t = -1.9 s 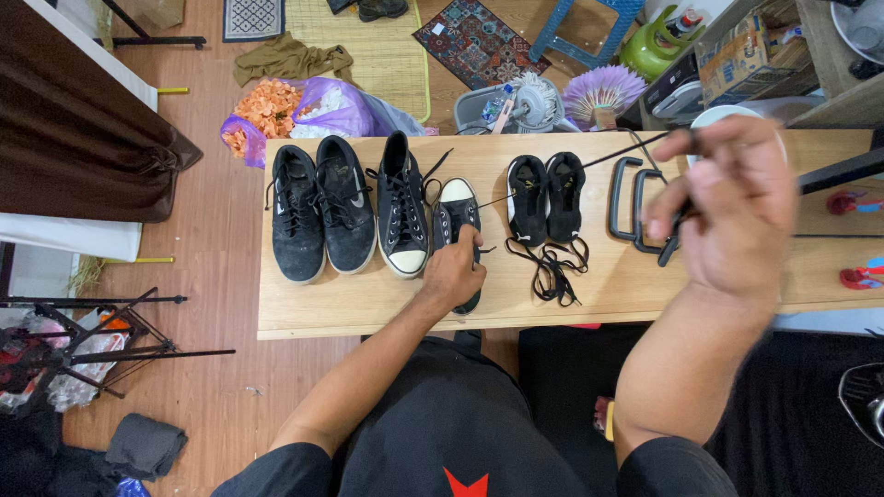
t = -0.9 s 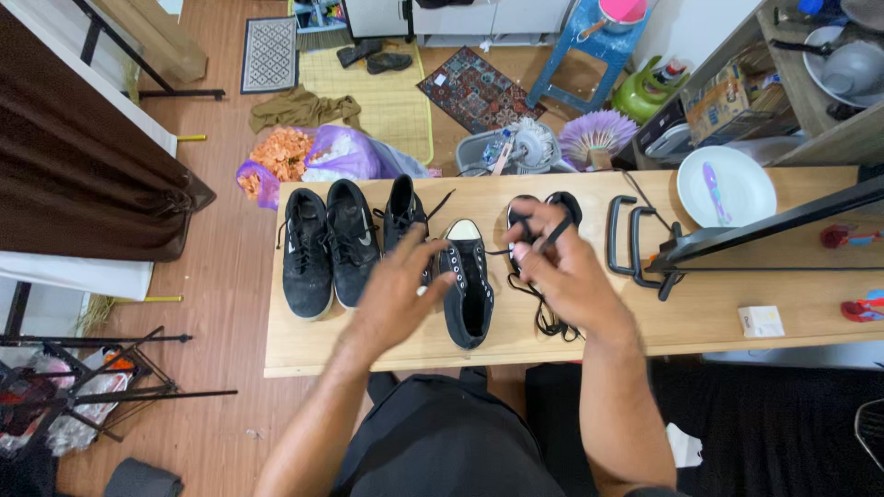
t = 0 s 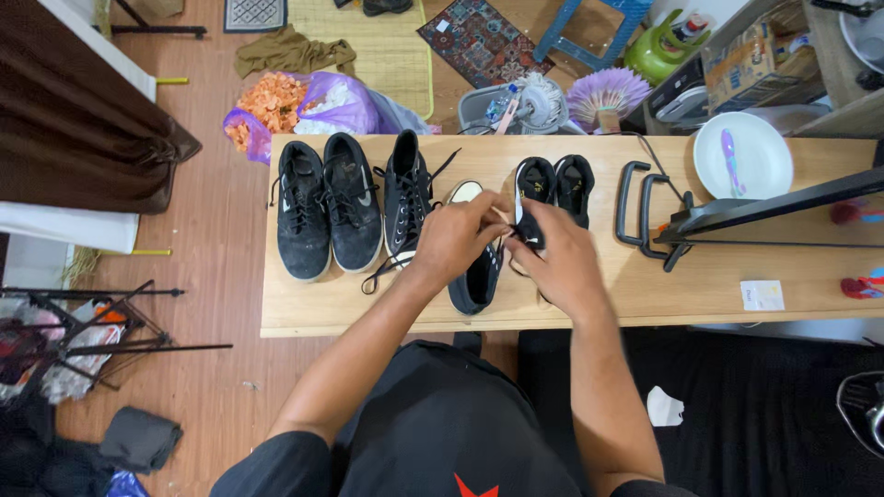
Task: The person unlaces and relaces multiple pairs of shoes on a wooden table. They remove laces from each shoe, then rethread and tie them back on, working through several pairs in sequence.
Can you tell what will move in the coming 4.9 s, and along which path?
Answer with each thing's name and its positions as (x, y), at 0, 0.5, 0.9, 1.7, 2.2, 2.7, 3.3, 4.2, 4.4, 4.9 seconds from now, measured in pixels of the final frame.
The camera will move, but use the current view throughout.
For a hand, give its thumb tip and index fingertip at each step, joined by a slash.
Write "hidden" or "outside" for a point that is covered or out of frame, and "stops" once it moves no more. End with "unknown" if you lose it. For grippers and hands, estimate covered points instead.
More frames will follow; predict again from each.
black high-top sneaker with white toe cap: (474, 269) (480, 241) (475, 241) (466, 247) stops
black shoelace: (506, 232) (477, 219) (462, 218) (449, 223) (448, 219) (452, 217) (453, 192) (418, 185) (406, 177) (367, 164)
left hand: (506, 229)/(502, 209) (459, 224)/(447, 217) (465, 230)/(446, 219) (442, 231)/(441, 219) (444, 229)/(442, 217) (445, 227)/(445, 217) (439, 181)/(433, 166) (432, 186)/(438, 179) (408, 169)/(416, 160) (350, 165)/(360, 154)
right hand: (510, 239)/(525, 203) (490, 222)/(491, 215) (473, 213)/(475, 208) (458, 225)/(457, 223) (457, 224)/(459, 222) (460, 224)/(459, 214) (450, 220)/(448, 213) (460, 207)/(455, 177) (446, 221)/(445, 204) (441, 213)/(439, 203)

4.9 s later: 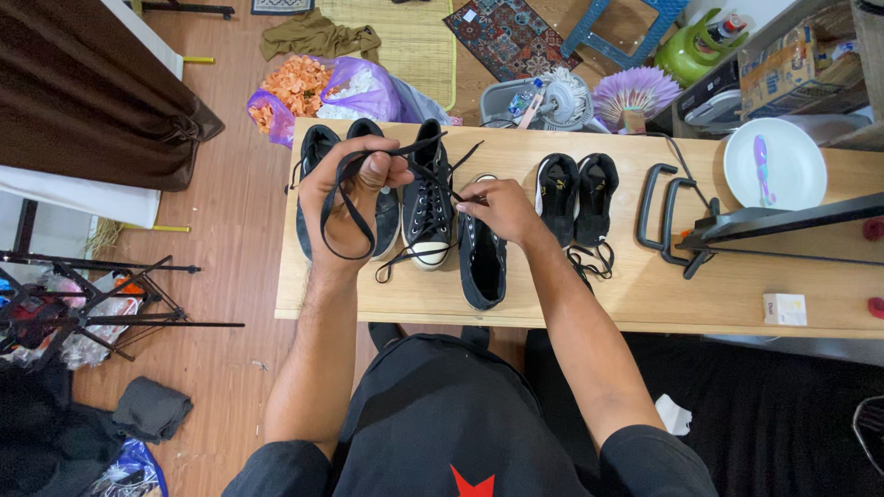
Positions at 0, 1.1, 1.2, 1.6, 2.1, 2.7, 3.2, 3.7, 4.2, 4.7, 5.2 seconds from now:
black high-top sneaker with white toe cap: (482, 248) (479, 252) (479, 252) (481, 247) (481, 246) (486, 247) (490, 252) (494, 252) (497, 253) (501, 240) (493, 270)
black shoelace: (394, 156) (405, 239) (407, 254) (470, 199) (480, 217) (495, 222) (497, 223) (501, 223) (505, 219) (523, 206) (592, 221)
left hand: (381, 155)/(391, 145) (416, 247)/(418, 240) (410, 266)/(410, 260) (452, 213)/(449, 190) (474, 206)/(479, 213) (493, 225)/(492, 219) (498, 224)/(494, 221) (499, 224)/(495, 218) (502, 226)/(492, 217) (507, 252)/(501, 236) (532, 218)/(536, 209)
right hand: (462, 210)/(460, 200) (462, 215)/(461, 207) (472, 211)/(470, 204) (480, 207)/(481, 192) (485, 235)/(508, 226) (506, 228)/(506, 219) (504, 228)/(507, 221) (505, 230)/(506, 220) (512, 221)/(510, 216) (554, 170)/(546, 174) (663, 186)/(662, 169)

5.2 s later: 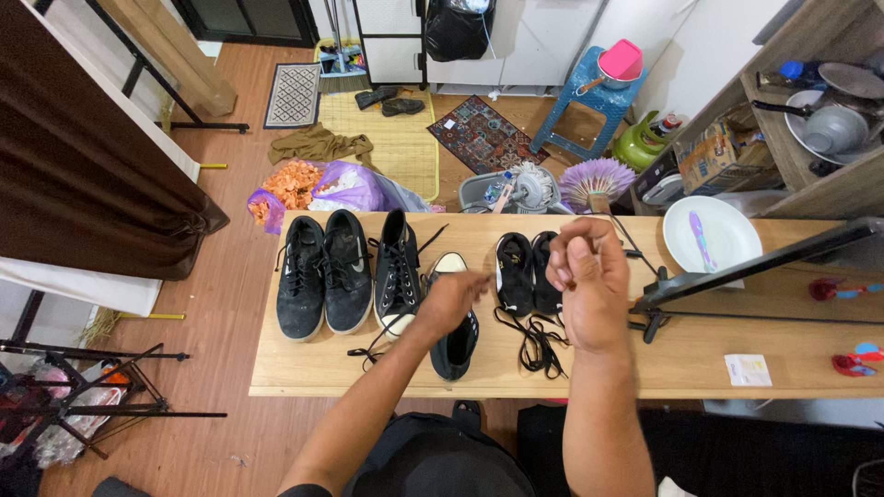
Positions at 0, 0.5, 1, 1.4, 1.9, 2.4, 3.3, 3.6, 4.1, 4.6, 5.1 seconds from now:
black shoelace: (518, 282) (495, 261) (473, 307) (463, 297) (441, 298) (444, 295) (426, 256) (411, 255) (366, 270) (305, 284) (427, 262)
left hand: (487, 285)/(490, 276) (485, 278)/(477, 252) (459, 314)/(443, 306) (450, 311)/(444, 299) (433, 311)/(438, 295) (434, 303)/(438, 295) (393, 217)/(394, 208) (364, 216)/(359, 206) (204, 231)/(195, 234) (157, 274)/(140, 271) (283, 297)/(267, 271)
right hand: (569, 250)/(568, 236) (501, 276)/(496, 275) (528, 263)/(527, 247) (470, 297)/(471, 290) (445, 302)/(449, 290) (450, 299)/(450, 290) (460, 311)/(467, 291) (460, 312)/(466, 292) (460, 312)/(463, 292) (436, 290)/(429, 278) (417, 254)/(405, 244)

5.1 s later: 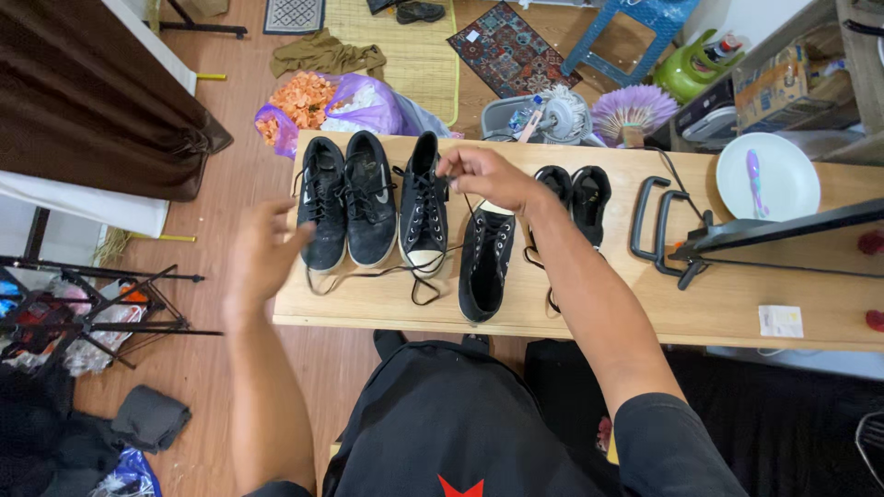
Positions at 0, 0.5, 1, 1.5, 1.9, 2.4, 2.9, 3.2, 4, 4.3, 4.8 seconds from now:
black shoelace: (464, 197) (494, 119) (328, 120) (483, 222) (491, 224) (488, 218) (488, 224) (494, 234) (501, 245) (521, 238) (667, 200)
left hand: (312, 228)/(294, 199) (409, 163)/(409, 160) (257, 120)/(272, 97) (515, 247)/(519, 234) (505, 248)/(503, 240) (500, 248)/(497, 239) (501, 247)/(500, 243) (500, 249)/(502, 242) (498, 257)/(499, 237) (486, 260)/(474, 240) (467, 262)/(467, 254)
right hand: (454, 188)/(441, 176) (557, 92)/(555, 86) (516, 146)/(523, 135) (506, 264)/(506, 248) (515, 267)/(512, 247) (511, 266)/(508, 245) (510, 266)/(505, 246) (516, 260)/(507, 249) (511, 247)/(514, 244) (565, 196)/(560, 199) outside

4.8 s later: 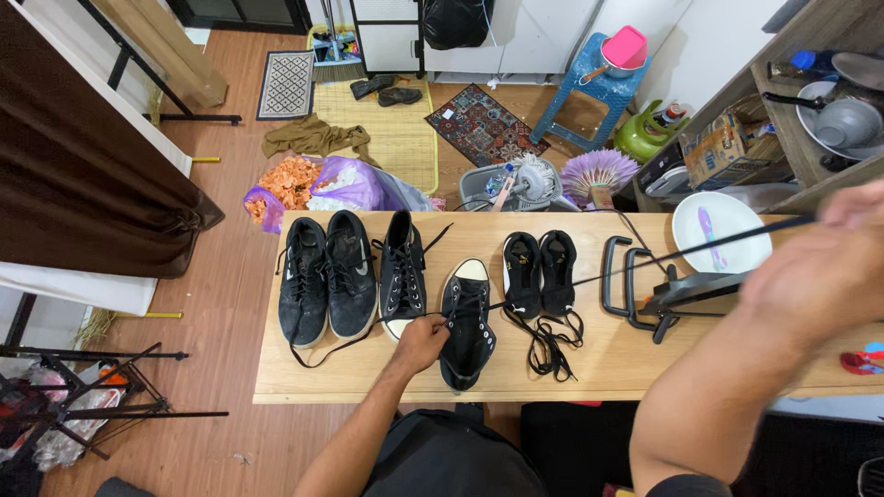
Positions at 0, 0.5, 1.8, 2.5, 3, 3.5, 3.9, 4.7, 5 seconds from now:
black shoelace: (615, 273) (587, 286) (451, 302) (436, 274) (396, 271) (385, 307) (351, 366) (469, 238) (421, 252)
left hand: (446, 329)/(445, 322) (452, 330)/(445, 321) (443, 304)/(446, 302) (391, 229)/(402, 232) (282, 256)/(296, 250) (207, 335)/(224, 308) (218, 387)/(222, 366) (374, 266)/(380, 266) (358, 245)/(352, 231)
right hand: (863, 189)/(850, 192) (700, 196)/(703, 184) (455, 304)/(455, 295) (464, 309)/(465, 294) (467, 311)/(466, 295) (462, 291)/(460, 284) (451, 304)/(440, 289) (506, 235)/(514, 225) (472, 291)/(488, 277)

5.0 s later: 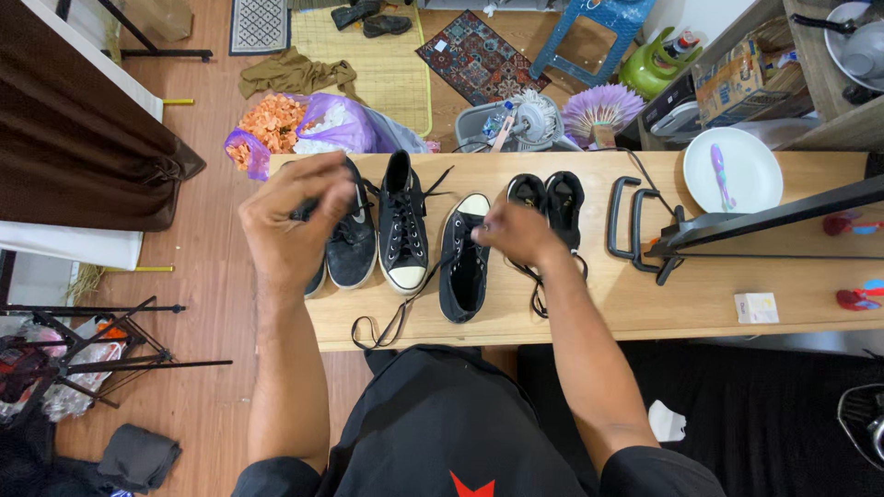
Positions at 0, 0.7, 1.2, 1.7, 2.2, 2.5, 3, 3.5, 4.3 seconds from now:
black shoelace: (421, 195) (475, 247) (473, 242) (474, 246) (479, 244) (491, 232) (530, 216) (545, 253) (450, 254)
left hand: (352, 186)/(345, 171) (476, 258)/(475, 255) (476, 246)/(473, 243) (474, 244)/(472, 243) (477, 247)/(475, 245) (474, 247)/(462, 237) (425, 245)/(419, 242) (463, 245)/(453, 241) (441, 278)/(445, 253)
right hand: (476, 236)/(492, 221) (492, 257)/(483, 255) (494, 258)/(484, 252) (494, 256)/(483, 252) (486, 250)/(482, 247) (507, 218)/(506, 218) (658, 107)/(652, 109) (618, 142)/(622, 132) (460, 260)/(457, 247)

